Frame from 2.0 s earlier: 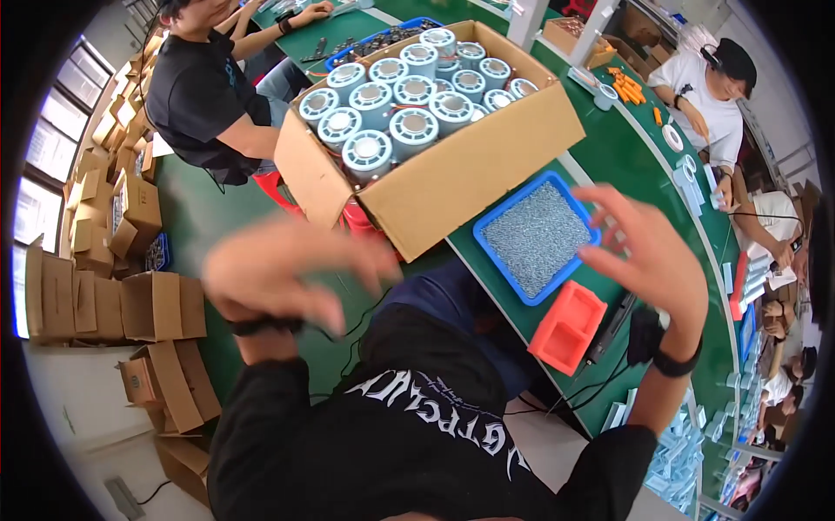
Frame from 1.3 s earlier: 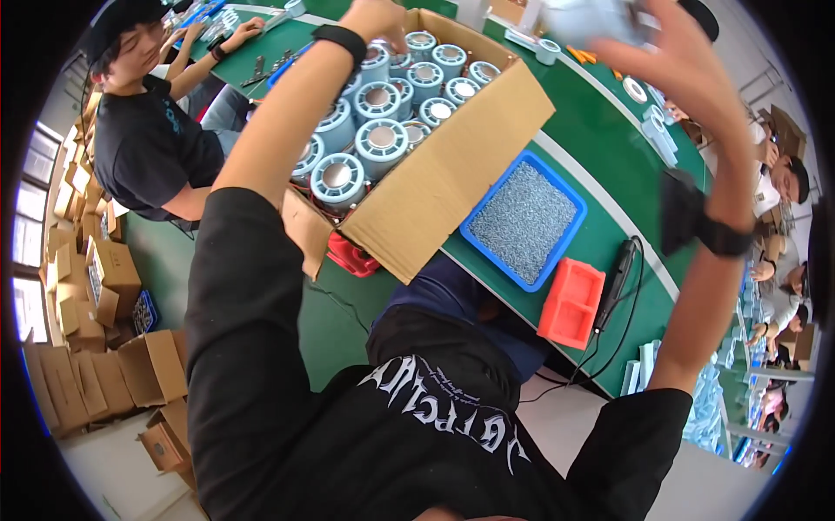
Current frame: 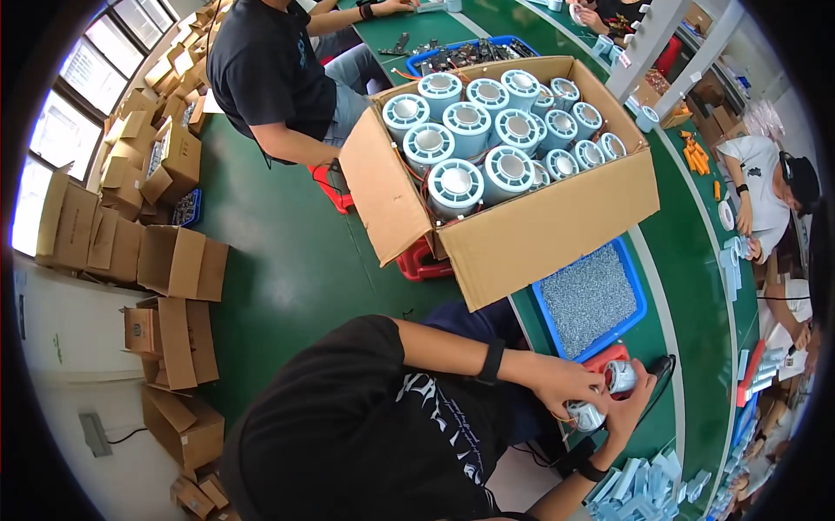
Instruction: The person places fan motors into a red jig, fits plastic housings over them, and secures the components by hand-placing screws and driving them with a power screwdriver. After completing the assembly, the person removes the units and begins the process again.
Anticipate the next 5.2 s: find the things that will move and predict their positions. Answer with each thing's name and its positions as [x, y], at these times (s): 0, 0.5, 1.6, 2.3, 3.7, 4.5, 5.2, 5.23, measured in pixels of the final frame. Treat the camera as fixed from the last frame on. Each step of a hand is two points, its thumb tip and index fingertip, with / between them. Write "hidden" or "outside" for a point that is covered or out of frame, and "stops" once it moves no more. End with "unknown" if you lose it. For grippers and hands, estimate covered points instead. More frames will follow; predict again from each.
light blue cylindrical fan motor: [621, 376] [613, 375] [615, 368] [629, 357] stops
light blue cylindrical fan motor: [586, 414] [579, 395] [587, 392] stops
long light blue plastic housing: hidden hidden hidden [629, 472] [691, 387] [686, 380] [648, 375] [646, 376]
left hand: [562, 421]/[599, 410] [554, 402]/[592, 387] [560, 395]/[591, 390] [591, 342]/[609, 340] [608, 379]/[616, 381] [601, 376]/[617, 380] [599, 376]/[622, 358] [599, 376]/[622, 358]
right hand: [600, 388]/[634, 363] [601, 393]/[621, 371] [602, 390]/[620, 364] [607, 488]/[619, 489] [640, 416]/[686, 397] [632, 408]/[675, 392] [610, 380]/[637, 362] [609, 380]/[635, 363]

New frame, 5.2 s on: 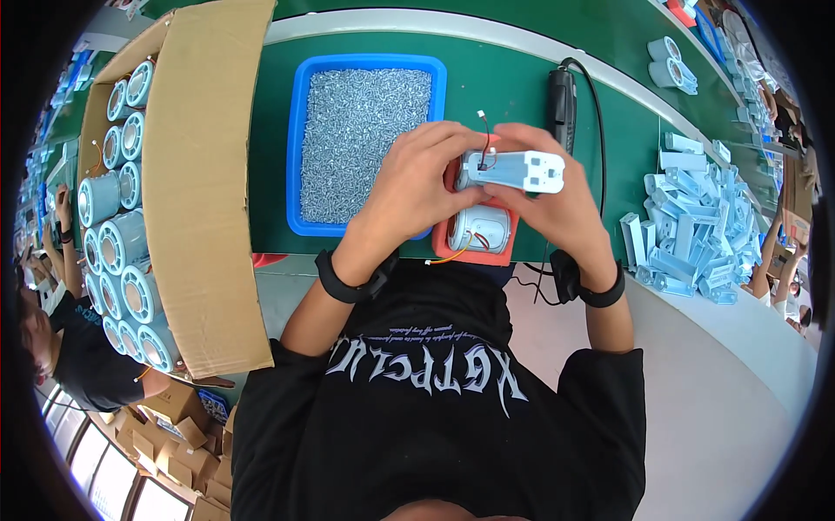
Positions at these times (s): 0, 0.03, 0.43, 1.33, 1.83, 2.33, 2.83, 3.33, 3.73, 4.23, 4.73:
long light blue plastic housing: [517, 171] [516, 173] [504, 164] [502, 162] [517, 131] stops
long light blue plastic housing: hidden hidden hidden hidden [637, 226] [642, 230] [632, 212] [662, 222] [620, 239] [566, 259] [547, 257]
left hand: [480, 192]/[483, 145] [480, 191]/[483, 145] [476, 189]/[480, 143] [478, 179]/[488, 131] [477, 159]/[475, 114] [438, 206]/[469, 189] [448, 219]/[491, 214] [457, 223]/[502, 217] [480, 225]/[508, 219] [480, 226]/[499, 221] [485, 222]/[499, 209]
right hand: [494, 188]/[503, 135] [495, 187]/[501, 138] [499, 187]/[496, 154] [491, 176]/[492, 141] [622, 230]/[639, 212] [628, 226]/[642, 208] [618, 212]/[633, 198] [648, 219]/[672, 206] [610, 262]/[638, 206] [515, 297]/[572, 233] [499, 287]/[541, 233]

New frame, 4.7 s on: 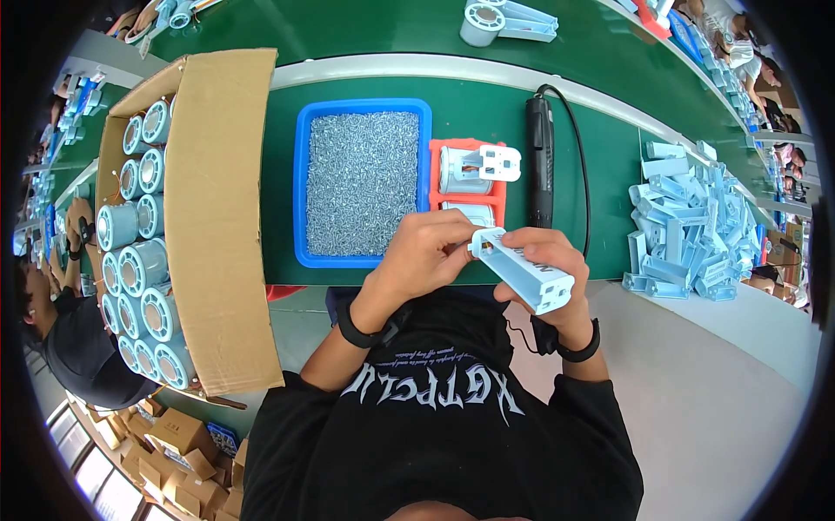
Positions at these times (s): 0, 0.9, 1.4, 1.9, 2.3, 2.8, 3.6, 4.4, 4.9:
long light blue plastic housing: [522, 268] [488, 237] [455, 239] [448, 241] [481, 236] [494, 237] stops
black power screwdriver: [540, 162] [540, 162] [540, 162] [540, 162] [540, 162] [549, 156] [772, 313] [718, 279] [721, 286]
small silver screw: hidden hidden hidden hidden hidden hidden [437, 213] [501, 233] [509, 230]
left hand: [474, 246]/[485, 234] [462, 249]/[467, 201] [463, 247]/[469, 204] [465, 237]/[470, 201] [477, 248]/[474, 202] [407, 233]/[406, 218] [425, 216]/[428, 207] [484, 240]/[490, 230] [484, 236]/[495, 229]
right hand: [489, 304]/[521, 250] [484, 247]/[485, 214] [488, 247]/[482, 219] [488, 244]/[477, 216] [504, 240]/[504, 205] [532, 171]/[562, 150] unknown

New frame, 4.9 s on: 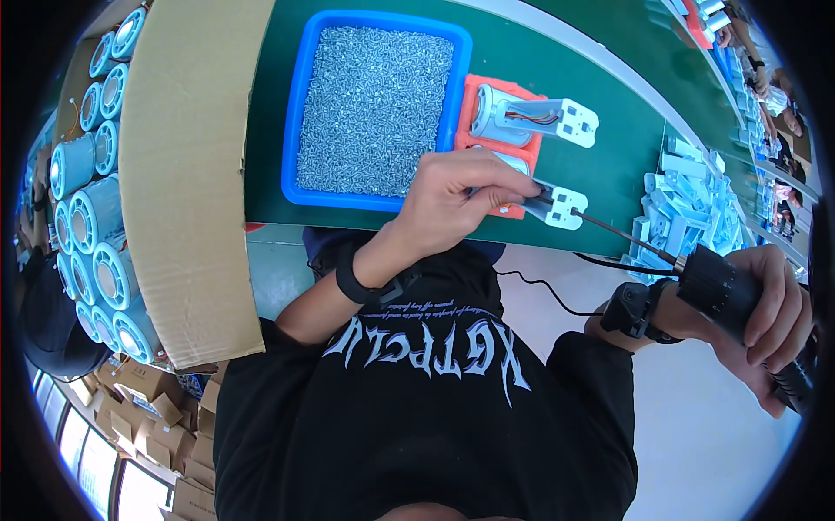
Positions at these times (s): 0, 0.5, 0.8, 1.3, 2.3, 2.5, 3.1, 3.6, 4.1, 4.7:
black power screwdriver: [741, 313] [717, 317] [701, 304] [702, 310] [701, 299] [699, 299] [697, 285] [726, 295] [729, 297] [699, 310]
small silver screw: hidden hidden hidden [428, 149] [487, 171] [505, 178] [508, 185] [506, 181] [517, 189] hidden
left hand: [513, 194]/[528, 190] [428, 156]/[436, 144] [417, 168]/[418, 160] [415, 147]/[416, 141] [470, 172]/[480, 161] [487, 181]/[496, 167] [499, 187]/[501, 169] [497, 186]/[500, 175] [502, 190]/[508, 182] [416, 165]/[420, 157]
right hand: [769, 415]/[778, 361] [732, 425]/[743, 371] [725, 383]/[724, 383] [707, 426]/[750, 405] [710, 412]/[744, 388] [709, 409]/[742, 391] [712, 399]/[765, 373] [764, 404]/[789, 354] [763, 405]/[777, 352] [715, 437]/[736, 375]

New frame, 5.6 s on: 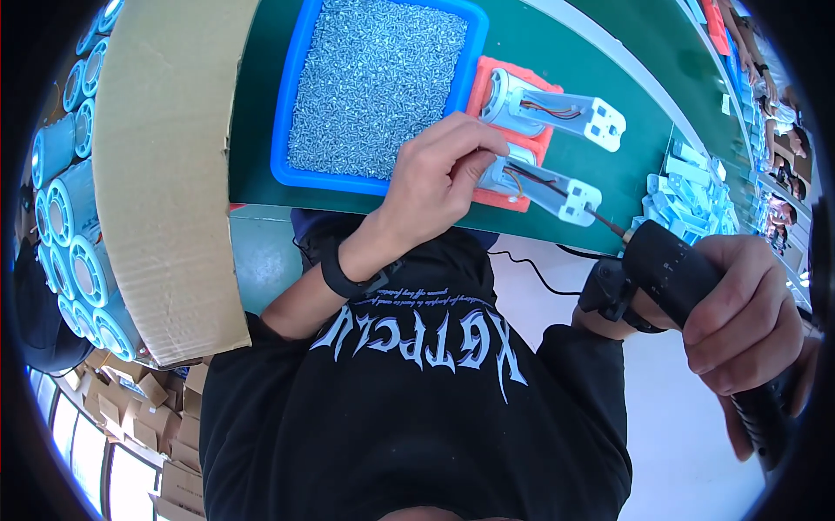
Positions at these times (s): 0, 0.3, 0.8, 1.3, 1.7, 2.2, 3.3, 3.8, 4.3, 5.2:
black power screwdriver: [711, 319] [707, 320] [739, 328] [738, 322] [738, 331] [712, 340] [742, 323] [738, 327] [728, 345] [701, 348]
small silver screw: [504, 155] [512, 166] [520, 175] [521, 183] [532, 189] hidden hidden hidden hidden hidden
left hand: [489, 159]/[500, 153] [483, 166]/[503, 160] [494, 173]/[509, 168] [505, 183]/[520, 174] [508, 192]/[522, 175] [491, 197]/[522, 163] [506, 192]/[507, 176] [504, 191]/[501, 176] [502, 193]/[508, 177] [497, 202]/[521, 166]
right hand: [710, 423]/[737, 385] [712, 431]/[752, 395] [754, 439]/[791, 385] [759, 428]/[793, 376] [755, 437]/[793, 387] [717, 458]/[753, 417] [762, 424]/[797, 372] [756, 430]/[794, 379] [736, 452]/[783, 410] [718, 430]/[766, 434]

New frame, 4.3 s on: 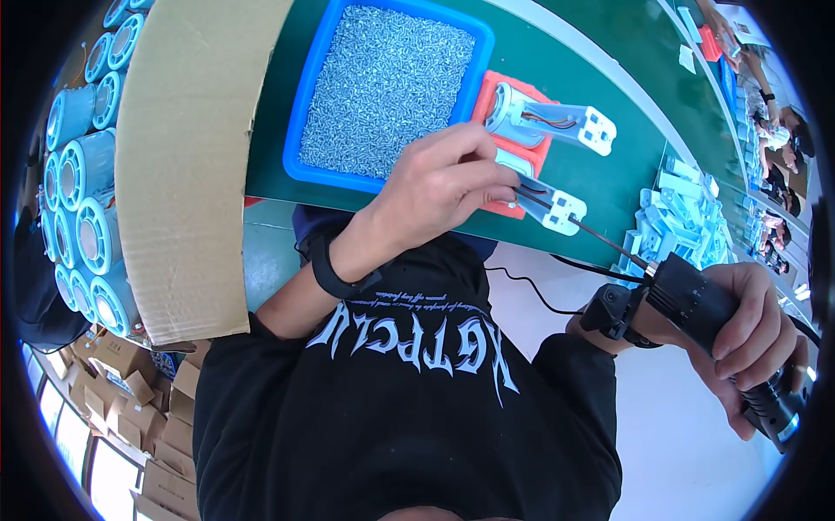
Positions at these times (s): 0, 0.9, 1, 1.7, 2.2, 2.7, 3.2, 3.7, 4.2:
black power screwdriver: [720, 335] [692, 329] [690, 330] [761, 378] [776, 315] [766, 284] [749, 252] [751, 258] [743, 261]
small silver screw: hidden hidden hidden hidden hidden [484, 96] [548, 130] [556, 133] hidden
left hand: [500, 197]/[506, 181] [495, 209]/[518, 173] [495, 208]/[518, 173] [485, 195]/[503, 161] [426, 131]/[426, 122] [468, 104]/[478, 91] [527, 133]/[541, 122] [526, 135]/[542, 125] [422, 139]/[431, 126]
right hand: [737, 439]/[782, 389] [718, 407]/[768, 401] [715, 406]/[766, 403] unknown

